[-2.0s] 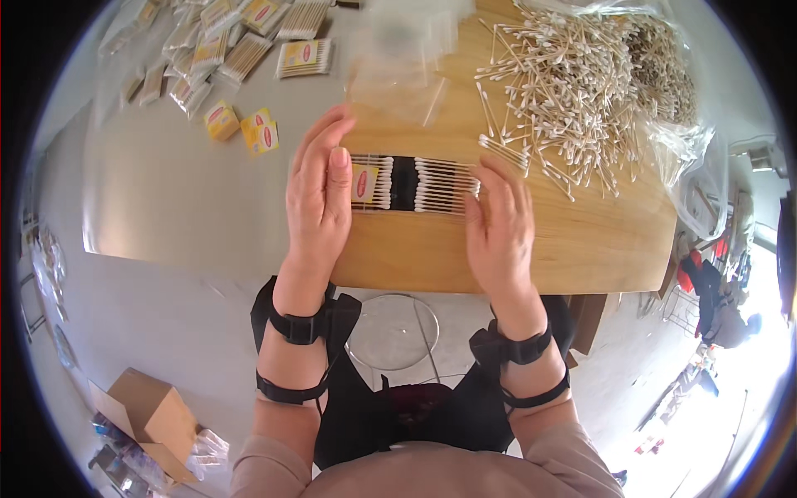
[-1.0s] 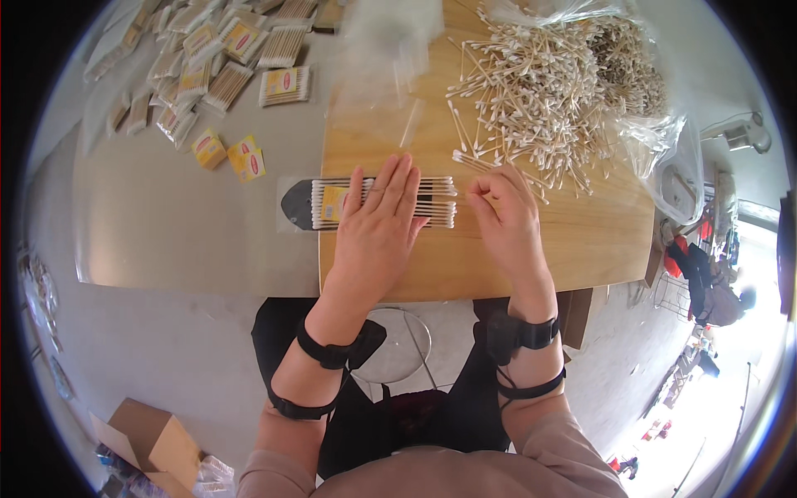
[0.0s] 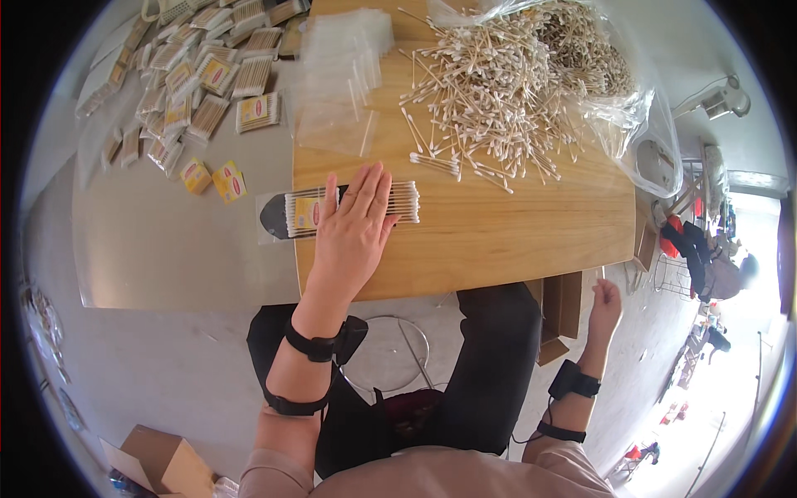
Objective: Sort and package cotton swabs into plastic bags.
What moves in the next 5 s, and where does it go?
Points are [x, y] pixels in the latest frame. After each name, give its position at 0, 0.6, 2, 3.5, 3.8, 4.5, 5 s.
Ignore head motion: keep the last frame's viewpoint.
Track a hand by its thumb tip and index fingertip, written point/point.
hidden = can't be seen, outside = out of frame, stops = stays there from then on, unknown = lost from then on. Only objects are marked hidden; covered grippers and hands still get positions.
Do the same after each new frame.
few cotton swabs: [435, 163] [433, 164] [407, 166] hidden hidden hidden hidden
left hand: [389, 215]/[385, 171] [358, 197]/[361, 155] [332, 192]/[352, 149] [425, 228]/[394, 168] [423, 221]/[401, 165] [415, 217]/[395, 171] [387, 207]/[373, 161]
right hand: [599, 283]/[600, 278] [456, 173]/[461, 169] [432, 175]/[431, 173] [423, 197]/[420, 196] [470, 202]/[472, 200] [541, 249]/[544, 245] [439, 174]/[438, 170]

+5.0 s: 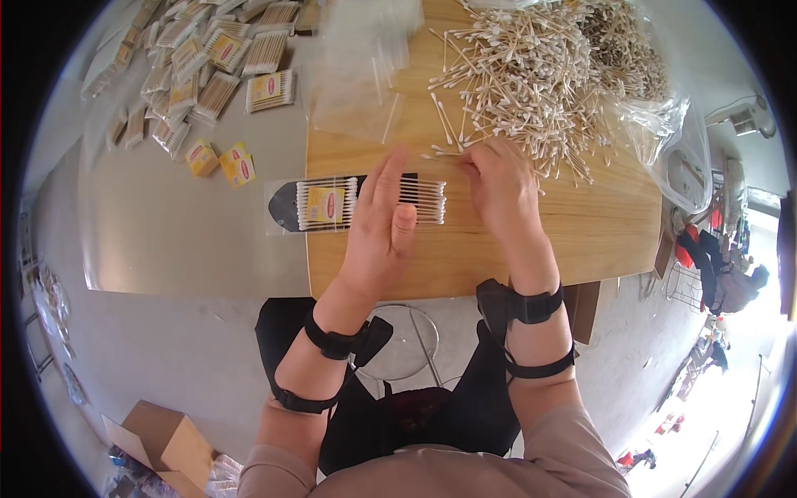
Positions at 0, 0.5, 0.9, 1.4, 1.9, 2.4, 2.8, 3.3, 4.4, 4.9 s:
left hand: [416, 204]/[402, 150] [406, 201]/[398, 148] [364, 192]/[387, 145] [388, 197]/[411, 148] [394, 193]/[416, 149] stops
right hand: [471, 168]/[470, 164] [462, 171]/[455, 161] [458, 176]/[428, 158] [463, 188]/[454, 213] [451, 211]/[449, 226] [453, 207]/[451, 222] [455, 202]/[451, 219] [456, 195]/[453, 212] [453, 214]/[457, 209] [446, 218]/[450, 214]

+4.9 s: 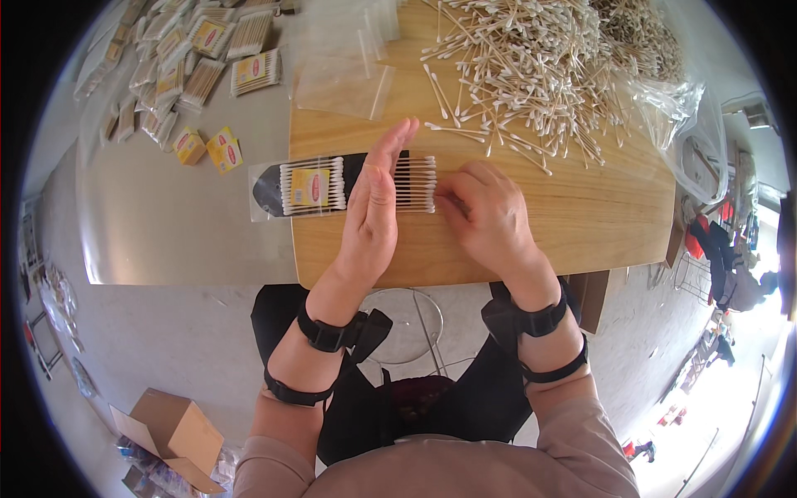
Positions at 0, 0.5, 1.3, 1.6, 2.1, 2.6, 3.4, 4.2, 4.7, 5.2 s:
flat row of cotton swabs: [411, 184] [411, 184] [385, 180] [376, 179] [357, 180] [350, 184] [322, 187] [311, 190] hidden hidden
right hand: [443, 199]/[447, 195] [447, 191]/[453, 172] unknown

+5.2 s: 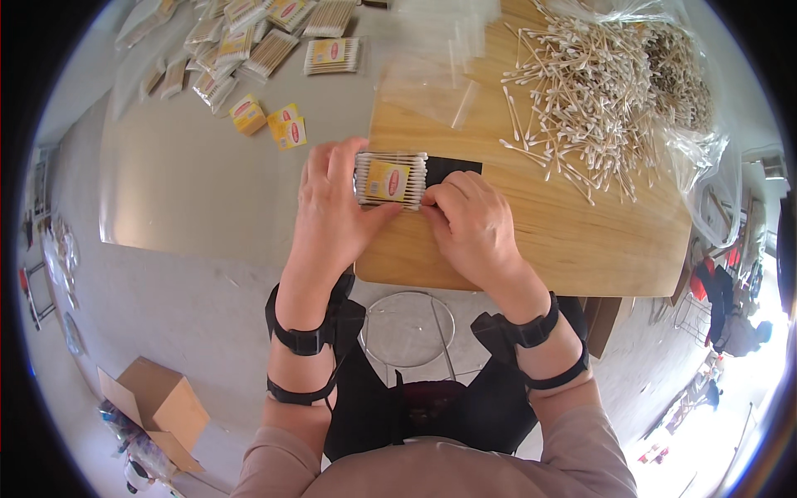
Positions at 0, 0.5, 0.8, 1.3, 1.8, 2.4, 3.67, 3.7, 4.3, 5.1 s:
small handful of cotton swabs: hidden hidden hidden hidden hidden hidden hidden hidden [503, 170] [567, 179]
left hand: [386, 206]/[364, 146] [392, 207]/[385, 150] [399, 200]/[398, 151] [343, 158]/[368, 112] [380, 155]/[374, 118] [478, 198]/[488, 180] [467, 176]/[473, 161] [468, 176]/[474, 161] [470, 181]/[473, 175] [464, 175]/[473, 169]
right hand: [433, 209]/[436, 206] [434, 208]/[435, 204] [418, 205]/[432, 162] [384, 227]/[417, 154] [434, 202]/[455, 155] [515, 201]/[521, 195] [530, 195]/[531, 193] [527, 196]/[528, 194] [512, 174]/[513, 165] [564, 169]/[561, 156]

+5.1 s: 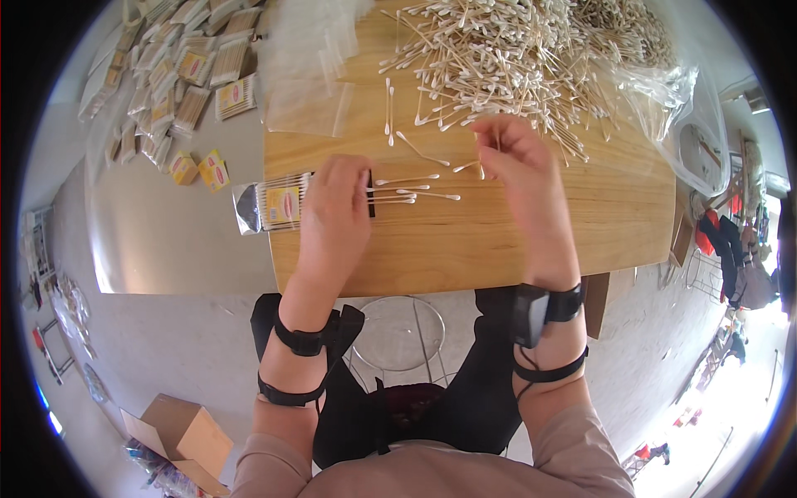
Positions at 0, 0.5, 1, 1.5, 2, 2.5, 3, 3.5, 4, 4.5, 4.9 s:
small handful of cotton swabs: [481, 154] [458, 141] [495, 143] [481, 159] [511, 196] [548, 201] [504, 156] [447, 192] [496, 182] [524, 194] [465, 142]
loose group of cotton swabs: [395, 195] [395, 195] [395, 195] [395, 195] [395, 195] [410, 198] [419, 210] [402, 211] stops
single cotton swab: [391, 116] [391, 116] [391, 116] [391, 116] [391, 116] [391, 116] [391, 116] [391, 116] [396, 156] [409, 194] [409, 194]
left hand: [362, 179]/[367, 171] [363, 190]/[359, 188] [366, 188]/[359, 186] [362, 181]/[352, 179] [363, 202]/[358, 185] [397, 203]/[392, 178] [400, 217]/[395, 204] [370, 171]/[363, 154] [371, 169]/[363, 168] [373, 183]/[374, 175] [373, 162]/[379, 136]
right hand: [473, 145]/[468, 130] [438, 145]/[444, 146] [499, 142]/[490, 126] [490, 134]/[478, 132] [543, 125]/[534, 133] [568, 133]/[550, 143] [492, 158]/[499, 152] [435, 195]/[436, 190] [476, 169]/[465, 167] [510, 150]/[492, 147] [460, 152]/[463, 136]

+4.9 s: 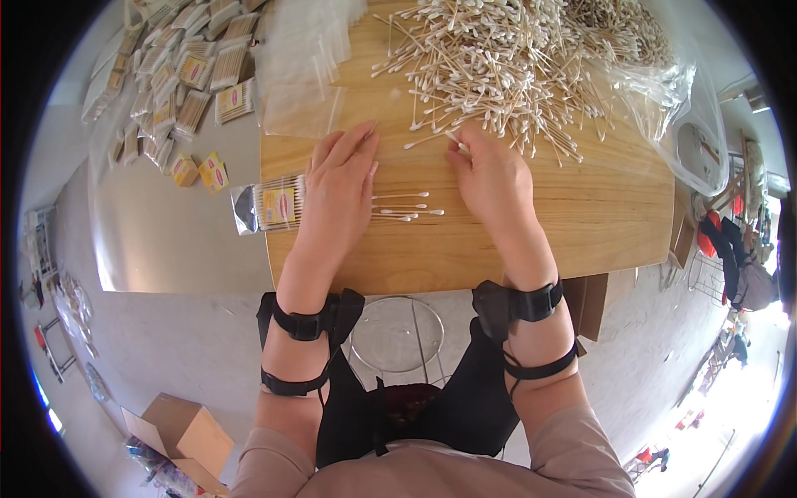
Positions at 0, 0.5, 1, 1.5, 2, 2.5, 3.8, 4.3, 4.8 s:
small handful of cotton swabs: [458, 143] [446, 152] [506, 195] [451, 140] [446, 130] [488, 167] [457, 156] [537, 181] [526, 184]
single cotton swab: [380, 112] [388, 144] [394, 183] hidden hidden hidden hidden hidden hidden
left hand: [366, 164]/[372, 138] [354, 175]/[365, 157] [357, 179]/[363, 174] [361, 193]/[368, 185] [372, 178]/[380, 165] [399, 185]/[392, 180] [451, 205]/[445, 202] [436, 142]/[423, 140] [505, 195]/[498, 185]
right hand: [453, 153]/[456, 137] [442, 163]/[445, 155] [515, 122]/[488, 148] [452, 145]/[445, 134] [444, 137]/[441, 118] [465, 139]/[462, 137] [457, 134]/[438, 164] [571, 146]/[558, 160] [544, 151]/[536, 165]

